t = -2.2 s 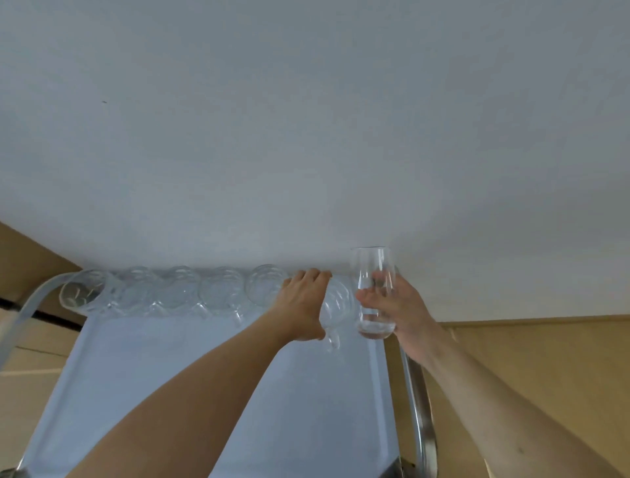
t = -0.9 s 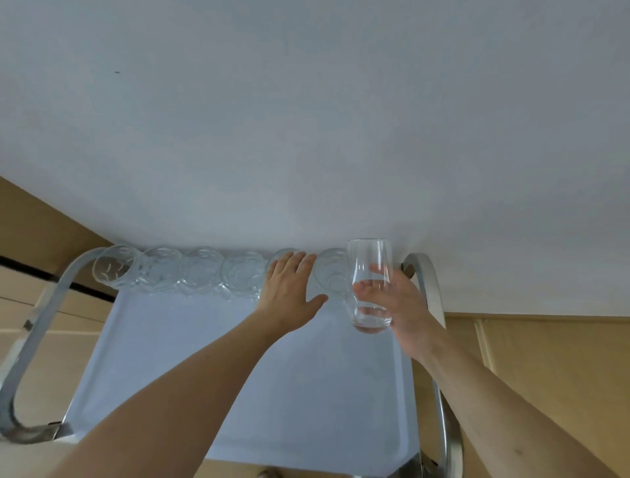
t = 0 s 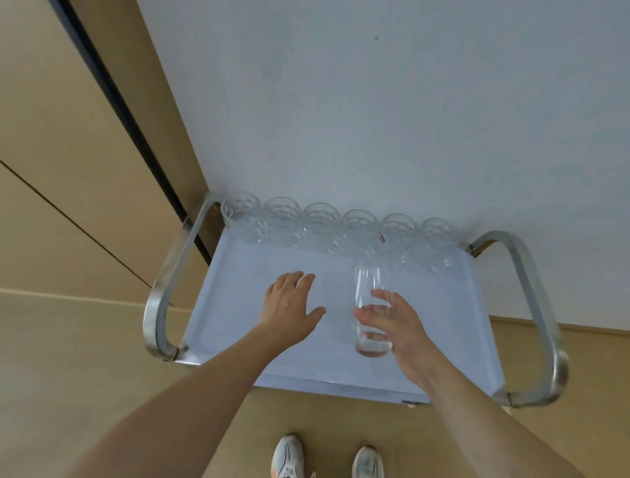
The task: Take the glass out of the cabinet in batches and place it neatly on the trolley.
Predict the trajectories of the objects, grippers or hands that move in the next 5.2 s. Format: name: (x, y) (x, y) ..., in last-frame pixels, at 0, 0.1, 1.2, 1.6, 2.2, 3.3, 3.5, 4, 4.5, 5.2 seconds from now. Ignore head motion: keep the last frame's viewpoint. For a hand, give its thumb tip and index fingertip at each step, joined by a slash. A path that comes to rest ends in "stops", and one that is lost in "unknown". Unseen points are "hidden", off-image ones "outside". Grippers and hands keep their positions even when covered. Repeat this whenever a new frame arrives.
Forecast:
tall clear glass tumbler: (372, 311) (364, 321) outside (333, 451) (308, 382) (325, 302) (327, 292) (328, 274) (327, 275) hidden
left hand: (322, 304)/(308, 270) (317, 312)/(302, 279) outside/(282, 442) (302, 448)/(289, 413) (284, 376)/(275, 355) (300, 343)/(296, 331) (299, 343)/(295, 332) (300, 342)/(296, 331) (299, 342)/(296, 329) (300, 359)/(293, 343)
right hand: (355, 313)/(368, 291) (347, 323)/(362, 300) outside/(337, 477) (319, 463)/(329, 428) (295, 394)/(310, 364) (310, 313)/(332, 299) (313, 299)/(334, 288) (317, 284)/(338, 268) (318, 285)/(344, 270) (318, 363)/(332, 342)

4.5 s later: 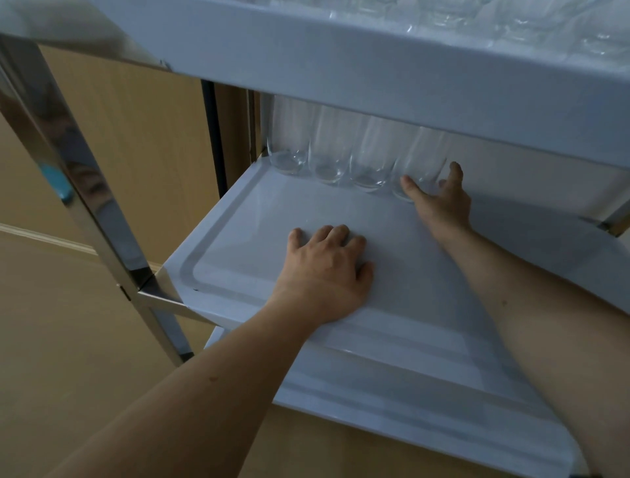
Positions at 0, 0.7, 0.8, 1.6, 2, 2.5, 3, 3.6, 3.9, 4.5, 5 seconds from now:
left hand: (369, 261)/(356, 249) (374, 290)/(354, 263) (380, 313)/(358, 276) unknown
right hand: (404, 176)/(453, 164) (420, 309)/(446, 272) (430, 337)/(456, 295) unknown

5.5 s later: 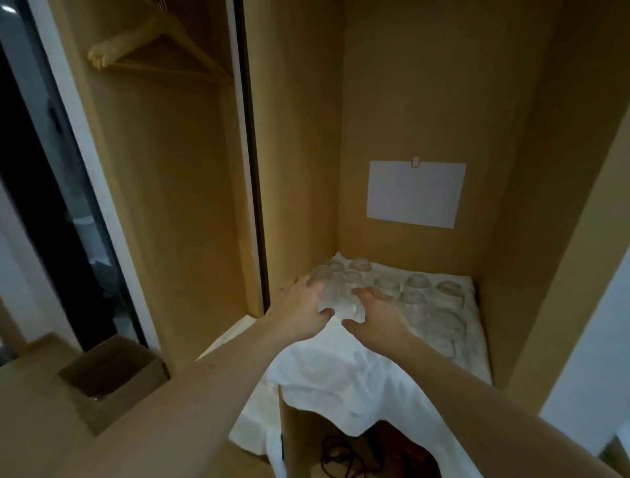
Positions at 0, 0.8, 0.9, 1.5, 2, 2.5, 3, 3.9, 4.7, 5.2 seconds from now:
clear glass mug with handle: (335, 270) (335, 270) (335, 270) (339, 269) (341, 262) (362, 201) (374, 196) (362, 211) (432, 285) outside
tall clear glass tumbler: (360, 270) (360, 270) (360, 270) (357, 267) (365, 261) (403, 203) (422, 201) (419, 229) (529, 349) outside
left hand: (335, 306)/(329, 278) (346, 261)/(337, 250) (346, 261)/(338, 253) (345, 264)/(340, 261) (352, 261)/(342, 252) (358, 187)/(359, 196) (376, 188)/(378, 194) (372, 208)/(376, 213) (450, 297)/(457, 286) outside
right hand: (342, 318)/(353, 287) (355, 261)/(362, 246) (354, 260)/(361, 247) (347, 272)/(355, 262) (350, 261)/(364, 249) (401, 192)/(404, 204) (424, 195)/(422, 200) (398, 226)/(413, 224) (480, 333)/(529, 333) outside

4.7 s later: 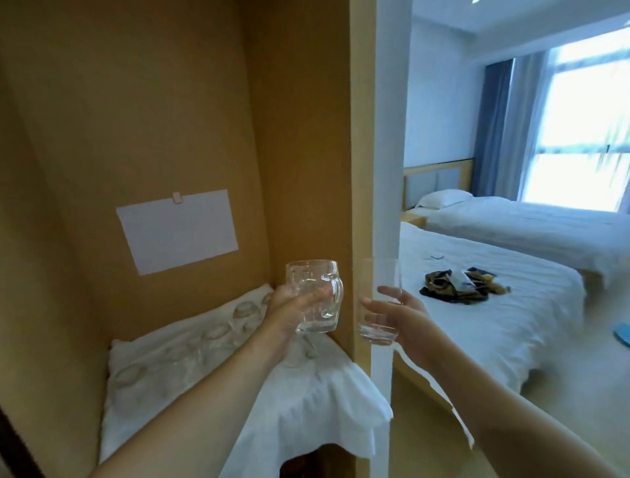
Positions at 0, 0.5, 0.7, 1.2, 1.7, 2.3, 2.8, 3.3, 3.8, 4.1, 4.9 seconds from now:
clear glass mug with handle: (313, 296) (489, 288) (550, 291) (628, 302) outside outside outside outside outside outside outside
tall clear glass tumbler: (379, 301) (558, 306) (621, 312) outside outside outside outside outside outside outside outside
left hand: (334, 296)/(327, 285) (516, 287)/(497, 276) (580, 290)/(554, 277) outside outside outside outside outside outside outside outside
right hand: (364, 308)/(374, 290) (547, 309)/(548, 293) (613, 311)/(607, 298) outside outside outside outside outside outside outside outside

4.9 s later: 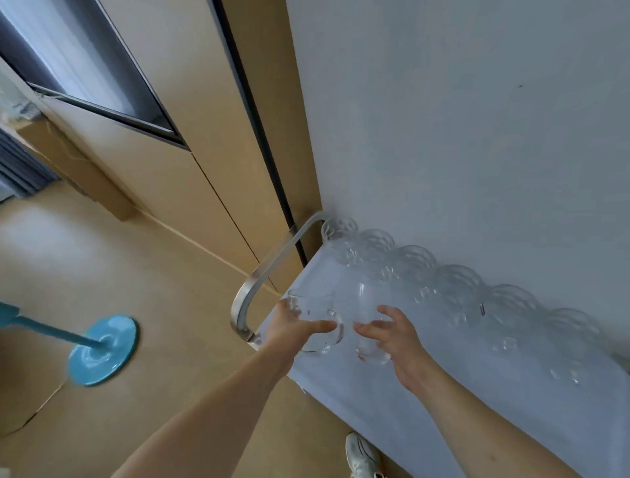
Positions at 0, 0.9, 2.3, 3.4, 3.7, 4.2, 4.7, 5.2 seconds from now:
clear glass mug with handle: (313, 321) (331, 273) (328, 265) stops
tall clear glass tumbler: (373, 322) (356, 278) (323, 325) outside outside (338, 449) (344, 425) (367, 413)
left hand: (338, 322)/(299, 299) (335, 288)/(315, 256) (317, 310)/(301, 277) outside/(288, 432) (303, 447)/(305, 411) (333, 407)/(333, 378) (339, 390)/(340, 367) (359, 389)/(364, 370)
right hand: (352, 323)/(372, 306) (344, 305)/(373, 290) (321, 348)/(356, 333) outside outside/(346, 455) (334, 435)/(368, 420) (342, 408)/(372, 399) (361, 397)/(393, 390)

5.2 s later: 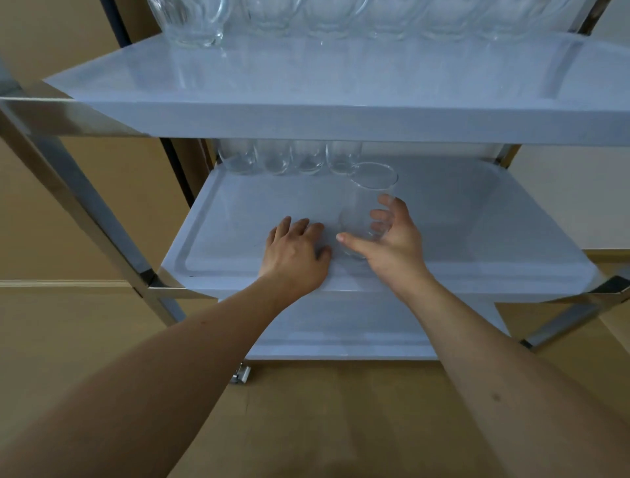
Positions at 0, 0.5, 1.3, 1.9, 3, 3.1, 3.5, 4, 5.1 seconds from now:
tall clear glass tumbler: (366, 211) (385, 182) (383, 149) (379, 142) (378, 159) (378, 159) hidden hidden hidden
left hand: (325, 246)/(317, 224) (353, 222)/(346, 216) (353, 221)/(343, 222) (351, 218)/(342, 220) (353, 219)/(341, 216) (353, 218)/(342, 214) (380, 261)/(368, 243) outside unknown
right hand: (336, 234)/(375, 198) (359, 198)/(396, 171) (362, 155)/(397, 135) (358, 161)/(396, 132) (385, 221)/(403, 188) (390, 229)/(405, 197) (409, 275)/(425, 237) outside unknown

